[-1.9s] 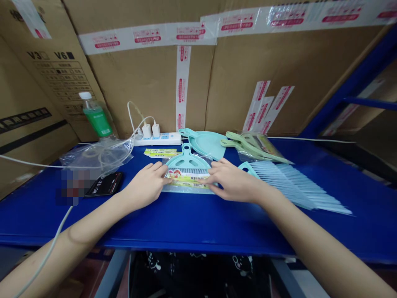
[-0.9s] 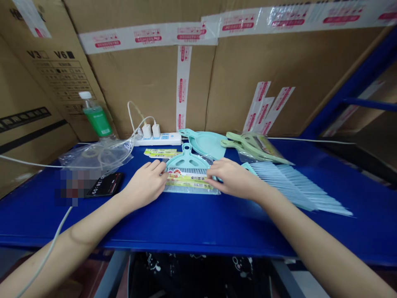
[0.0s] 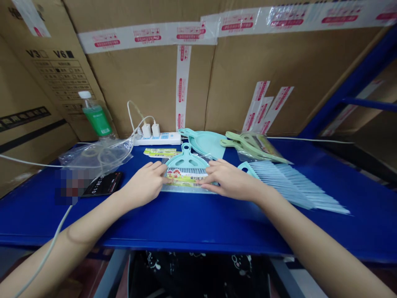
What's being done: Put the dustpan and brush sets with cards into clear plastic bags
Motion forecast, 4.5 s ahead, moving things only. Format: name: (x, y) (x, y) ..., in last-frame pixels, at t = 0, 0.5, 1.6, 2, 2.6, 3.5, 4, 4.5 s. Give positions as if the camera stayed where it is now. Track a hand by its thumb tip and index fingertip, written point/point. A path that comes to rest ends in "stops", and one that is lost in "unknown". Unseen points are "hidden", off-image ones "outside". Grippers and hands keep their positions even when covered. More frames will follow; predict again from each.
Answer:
bagged light blue dustpan and brush set: (187, 171) (188, 172) (188, 171) (188, 171) (189, 162) (232, 134) (259, 139) hidden
left hand: (160, 180)/(170, 184) (153, 177)/(159, 184) (162, 173)/(160, 174) (160, 180)/(162, 180) (171, 179)/(167, 186) (171, 186)/(181, 173) (170, 186)/(180, 178) (170, 186)/(178, 183)
right hand: (201, 186)/(199, 188) (210, 183)/(216, 189) (207, 168)/(205, 160) (207, 157)/(204, 153) (195, 172)/(190, 162) (242, 141)/(235, 133) (276, 145)/(273, 144) unknown

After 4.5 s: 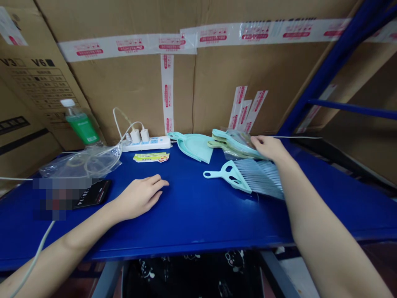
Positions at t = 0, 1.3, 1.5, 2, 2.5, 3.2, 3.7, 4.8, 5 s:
light blue hand brush: (243, 176) (243, 176) (243, 176) (243, 176) (243, 176) (229, 184) (220, 186) (221, 188) (223, 189)
left hand: (160, 191)/(168, 188) (160, 191)/(166, 190) (159, 191)/(166, 189) (159, 192)/(165, 190) (159, 193)/(165, 190) (160, 192)/(165, 190) (160, 193)/(164, 191) (151, 184)/(154, 183) (149, 184)/(152, 182)

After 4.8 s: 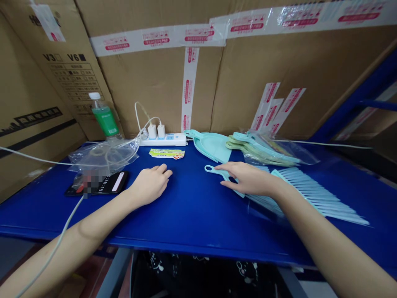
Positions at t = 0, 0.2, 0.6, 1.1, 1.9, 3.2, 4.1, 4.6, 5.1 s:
light blue hand brush: (249, 193) (250, 193) (252, 193) (254, 191) (253, 186) (228, 188) (204, 204) (204, 202) (201, 202)
light blue dustpan: (213, 147) (213, 147) (213, 147) (213, 147) (215, 148) (208, 206) (200, 211) stops
left hand: (166, 179)/(168, 178) (164, 179)/(167, 177) (167, 178)/(170, 177) (200, 164)/(206, 155) (211, 157)/(209, 159) (206, 224)/(203, 217) (170, 171)/(163, 184) (175, 175)/(177, 184) (176, 175)/(181, 183)
right hand: (221, 181)/(212, 171) (221, 182)/(214, 168) (221, 177)/(220, 174) (227, 167)/(228, 168) (227, 162)/(228, 162) (196, 185)/(195, 184) (185, 191)/(180, 173) (184, 205)/(179, 173) (182, 205)/(179, 172)

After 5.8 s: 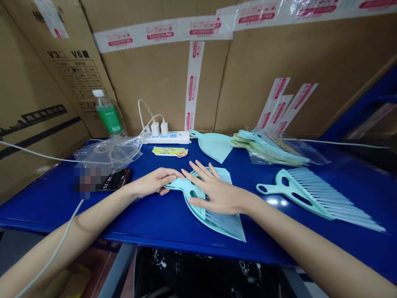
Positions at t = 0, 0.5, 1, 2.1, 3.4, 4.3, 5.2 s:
light blue hand brush: (205, 201) (204, 201) (204, 201) (203, 202) (195, 196) stops
light blue dustpan: (206, 209) (206, 209) (205, 210) (205, 210) (199, 204) stops
yellow printed card: (170, 151) (170, 151) (170, 151) (170, 151) (170, 151) (169, 152) (203, 185)
left hand: (181, 178)/(186, 181) (181, 179)/(185, 181) (181, 179)/(185, 181) (180, 181)/(185, 180) (174, 181)/(167, 187) (177, 165)/(183, 158) (195, 218)/(213, 213)

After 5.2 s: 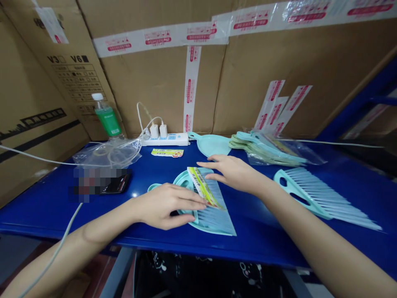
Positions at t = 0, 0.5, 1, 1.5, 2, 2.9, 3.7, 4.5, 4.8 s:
light blue hand brush: (197, 201) (197, 201) (197, 201) (197, 201) (197, 201) (197, 201) (195, 200) (209, 197) (212, 196)
light blue dustpan: (201, 209) (201, 209) (201, 209) (201, 209) (201, 209) (201, 209) (200, 206) (214, 204) (216, 202)
yellow printed card: (202, 187) (205, 197) (207, 195) (207, 196) (211, 200) (211, 200) (214, 202) (228, 202) (230, 200)
clear plastic bag: (108, 155) (108, 155) (108, 155) (108, 155) (108, 155) (108, 157) (123, 166) (132, 173) (133, 173)
left hand: (195, 220)/(212, 214) (190, 228)/(213, 223) (188, 229)/(212, 223) (188, 230)/(210, 224) (186, 228)/(205, 224) (133, 164)/(136, 157) (158, 175)/(163, 179) (175, 200)/(181, 178) (177, 193)/(182, 175)
right hand: (205, 175)/(196, 164) (205, 190)/(193, 169) (202, 176)/(194, 164) (201, 179)/(193, 170) (208, 183)/(203, 177) (205, 169)/(201, 167) (204, 170)/(202, 174) (210, 170)/(212, 176) (216, 166)/(219, 174)

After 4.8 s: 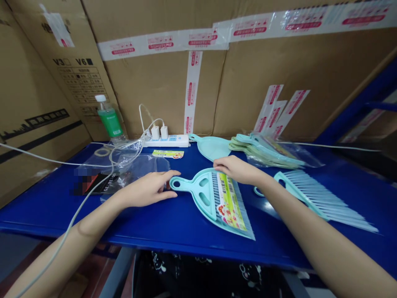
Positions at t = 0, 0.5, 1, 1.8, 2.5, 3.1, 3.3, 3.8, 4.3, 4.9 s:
light blue hand brush: (212, 195) (210, 187) (210, 186) (216, 187) stops
light blue dustpan: (216, 202) (214, 193) (214, 193) (220, 193) stops
yellow printed card: (230, 201) (225, 192) (225, 192) (230, 191) stops
clear plastic bag: (136, 172) (144, 177) (160, 183) stops
left hand: (177, 194)/(182, 176) (167, 189)/(168, 178) (179, 203)/(186, 187) (169, 190)/(173, 182) (169, 187)/(176, 172) (173, 182)/(176, 165) (173, 183)/(180, 166) (173, 183)/(178, 161) (171, 186)/(177, 161) (157, 176)/(149, 162)
right hand: (216, 167)/(219, 176) (220, 160)/(216, 168) (221, 160)/(216, 167) (225, 162)/(223, 170) stops

